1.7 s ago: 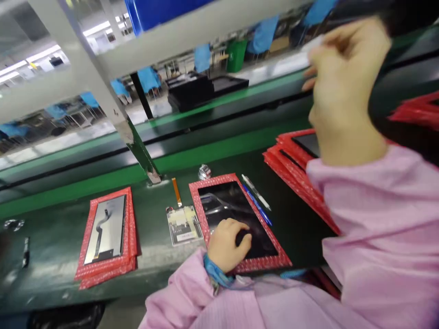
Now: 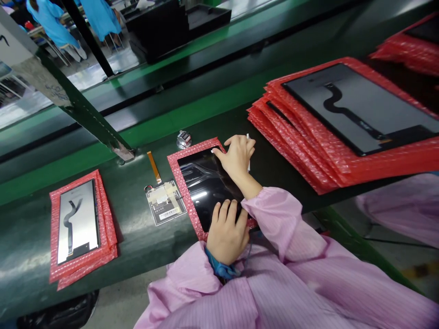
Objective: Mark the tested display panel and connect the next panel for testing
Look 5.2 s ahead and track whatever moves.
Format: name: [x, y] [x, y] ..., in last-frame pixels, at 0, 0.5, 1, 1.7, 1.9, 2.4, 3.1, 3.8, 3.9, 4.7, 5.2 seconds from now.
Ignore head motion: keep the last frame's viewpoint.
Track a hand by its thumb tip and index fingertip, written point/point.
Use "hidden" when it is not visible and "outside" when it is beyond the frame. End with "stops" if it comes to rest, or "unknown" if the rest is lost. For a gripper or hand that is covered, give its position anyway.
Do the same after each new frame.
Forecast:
blue marker pen: hidden [244, 170] [277, 202] [232, 157] [267, 105] [246, 137] [245, 137] [245, 138] [245, 138] [248, 137] [249, 136]
small blue pen cap: hidden hidden [222, 201] [217, 191] [215, 194] [235, 206] stops
left hand: [248, 223]/[246, 209] [249, 224]/[247, 209] [222, 201]/[225, 196] [216, 190]/[216, 209] [216, 191]/[218, 211] [238, 204]/[233, 216] [236, 201]/[233, 213] stops
right hand: [218, 150]/[224, 147] [239, 155]/[237, 148] [237, 203]/[228, 203] [230, 146]/[241, 164] [240, 115]/[246, 128] [219, 142]/[228, 147] [220, 143]/[229, 147] [221, 144]/[229, 148] [221, 145]/[229, 149] [223, 144]/[231, 148] [225, 144]/[232, 148]

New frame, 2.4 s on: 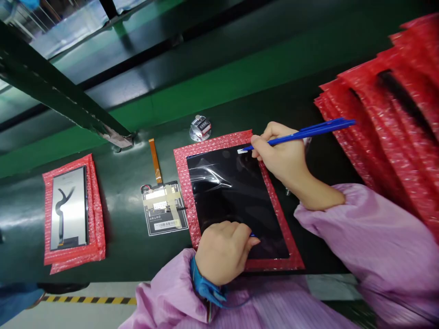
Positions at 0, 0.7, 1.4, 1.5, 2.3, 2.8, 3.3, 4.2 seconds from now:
blue marker pen: [300, 134] [297, 135] [297, 135] [297, 135] [302, 134] [306, 133] [307, 132] [328, 215]
small blue pen cap: [252, 236] [251, 234] [251, 233] [251, 233] [251, 233] [251, 233] [251, 232] [243, 232]
right hand: [249, 137]/[263, 147] [251, 138]/[264, 148] [252, 140]/[264, 149] [252, 141]/[264, 150] [256, 140]/[268, 149] [257, 140]/[270, 149] [258, 141]/[270, 150] [256, 205]/[276, 229]

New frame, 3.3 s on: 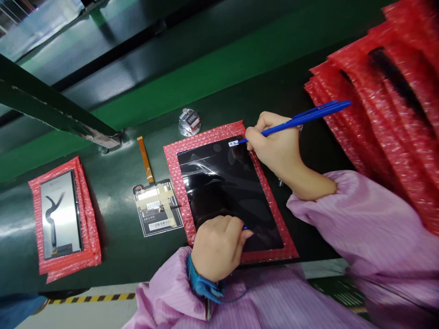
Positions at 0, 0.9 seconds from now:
blue marker pen: [295, 122] [318, 209]
left hand: [251, 231]/[242, 235] [244, 238]/[242, 233]
right hand: [247, 133]/[260, 142] [247, 202]/[268, 224]

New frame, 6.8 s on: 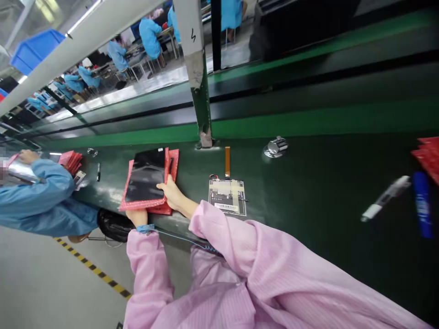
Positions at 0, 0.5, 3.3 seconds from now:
display panel on red bubble sleeve: [146, 177] hidden [324, 188]
left hand: [139, 197]/[139, 195] [117, 203]/[123, 191] unknown

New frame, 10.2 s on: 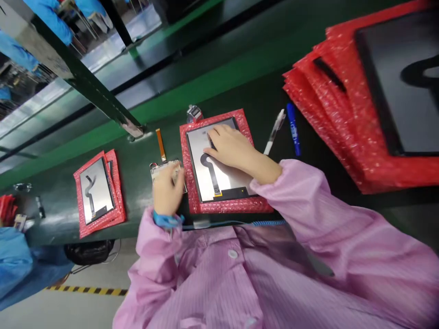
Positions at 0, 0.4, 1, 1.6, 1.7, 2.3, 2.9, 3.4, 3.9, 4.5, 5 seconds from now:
test board's orange ribbon cable: [160, 143] [159, 142] [167, 144] [178, 152] [179, 154] [188, 163] [189, 167] [190, 167] [189, 167] [187, 167] [177, 164]
left hand: [184, 171]/[184, 166] [164, 156]/[159, 140] [169, 145]/[170, 148] [178, 152]/[181, 161] [179, 153]/[183, 163] [187, 161]/[190, 169] [190, 165]/[189, 172] [190, 164]/[189, 172] [191, 164]/[190, 172] [193, 164]/[191, 171] [185, 161]/[186, 158]
right hand: [205, 150]/[208, 135] [203, 167]/[206, 139] [204, 163]/[202, 142] [206, 165]/[203, 141] [204, 168]/[204, 140] [196, 161]/[204, 172] [191, 164]/[201, 175] [190, 164]/[201, 173] [191, 164]/[200, 174] [192, 164]/[199, 174] [194, 162]/[194, 166]

